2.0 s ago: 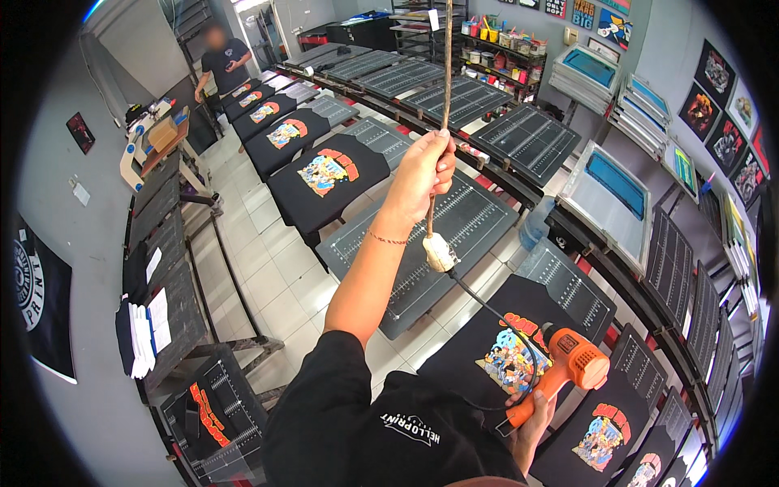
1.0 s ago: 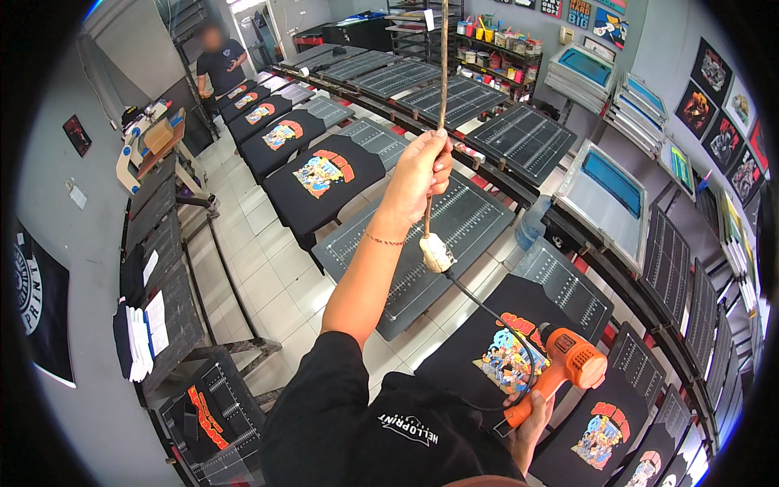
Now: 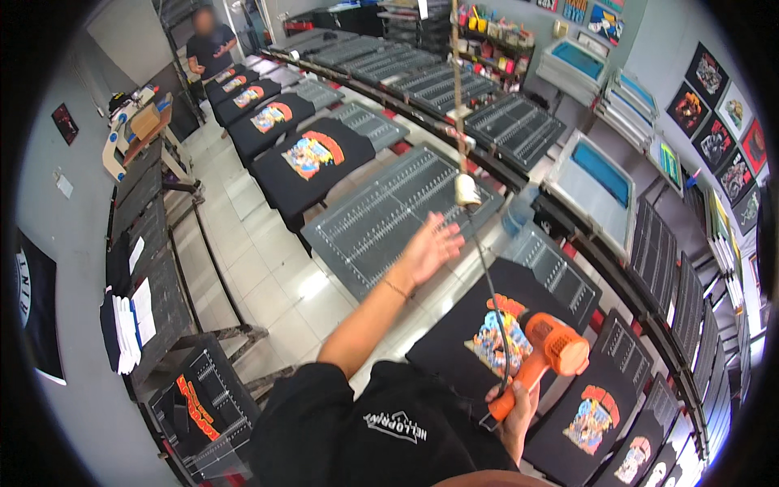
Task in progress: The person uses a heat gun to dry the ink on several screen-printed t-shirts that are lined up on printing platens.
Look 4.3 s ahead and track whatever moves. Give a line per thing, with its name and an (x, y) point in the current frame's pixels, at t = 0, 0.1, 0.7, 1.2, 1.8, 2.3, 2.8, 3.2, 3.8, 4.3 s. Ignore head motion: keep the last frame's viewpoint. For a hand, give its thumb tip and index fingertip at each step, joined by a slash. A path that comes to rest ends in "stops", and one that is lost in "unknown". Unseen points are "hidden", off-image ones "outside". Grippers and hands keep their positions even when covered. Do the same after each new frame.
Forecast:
orange heat gun: (547, 354) (547, 356) (548, 375) (563, 420) (642, 417) (631, 388) (624, 387) (622, 390) stops
power cable with cream socket: (466, 191) (466, 191) (544, 228) (492, 268) (533, 259) (517, 256) (518, 257) (518, 255) (510, 249) (503, 246)
left hand: (429, 214)/(446, 215) (457, 232)/(472, 235) (495, 246)/(505, 256) (445, 312)/(444, 330) (462, 375)/(451, 374) stops
right hand: (516, 386)/(526, 365) (516, 384)/(528, 361) (514, 392)/(524, 374) (540, 433)/(552, 418) (629, 438)/(624, 430) (623, 407)/(617, 404) (621, 405)/(615, 401) (619, 409)/(613, 404) (615, 413)/(610, 409) (613, 416)/(608, 409)

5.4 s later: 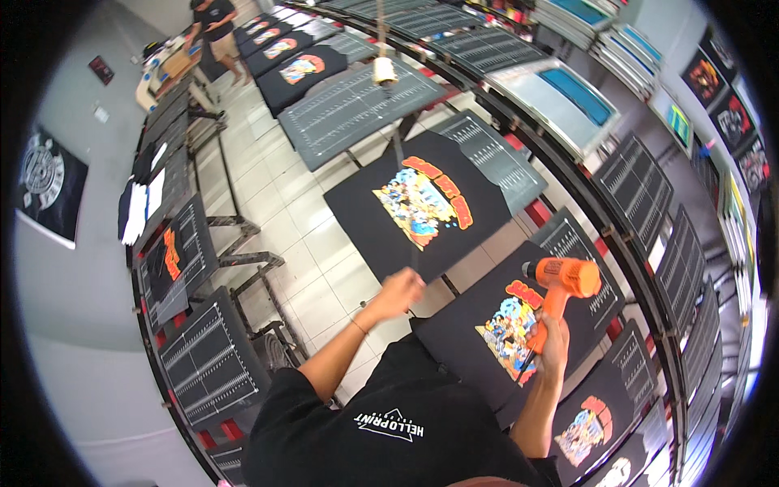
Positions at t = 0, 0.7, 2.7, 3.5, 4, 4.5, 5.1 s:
orange heat gun: (561, 286) (531, 279) (548, 296) (538, 307) (571, 327) (555, 285) (545, 278)
power cable with cream socket: (385, 71) (436, 61) (436, 61) (436, 61) (374, 75) (374, 75) (358, 79)
left hand: (421, 281)/(418, 286) (255, 282)/(242, 286) (375, 255)/(370, 264) (483, 256)/(507, 266) (372, 249)/(372, 262) (380, 243)/(373, 244) (383, 243)/(375, 248)
right hand: (543, 315)/(541, 310) (502, 324)/(512, 292) (517, 335)/(526, 311) (507, 341)/(521, 316) (543, 362)/(556, 330) (541, 318)/(543, 310) (529, 312)/(532, 305)

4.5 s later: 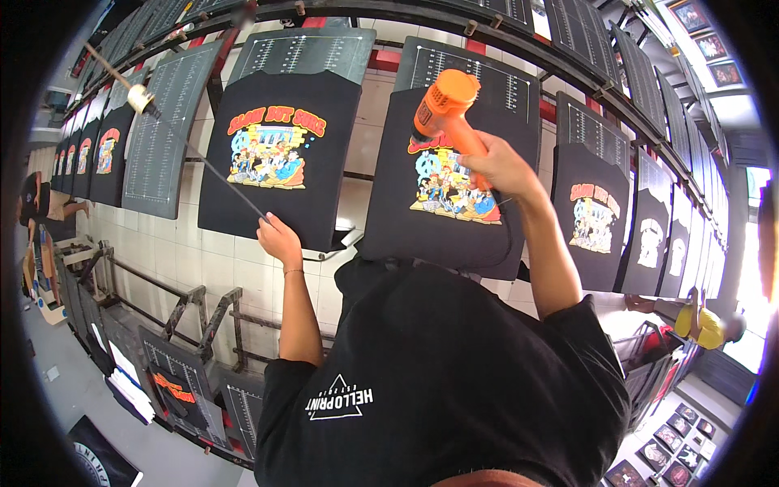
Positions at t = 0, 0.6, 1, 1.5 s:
orange heat gun: (452, 117) (436, 117) (435, 120) (433, 124)
power cable with cream socket: (140, 99) (130, 117) (142, 93) (134, 105)
right hand: (463, 160)/(459, 149) (445, 162)/(444, 151) (446, 167)/(449, 161) (446, 170)/(448, 167)

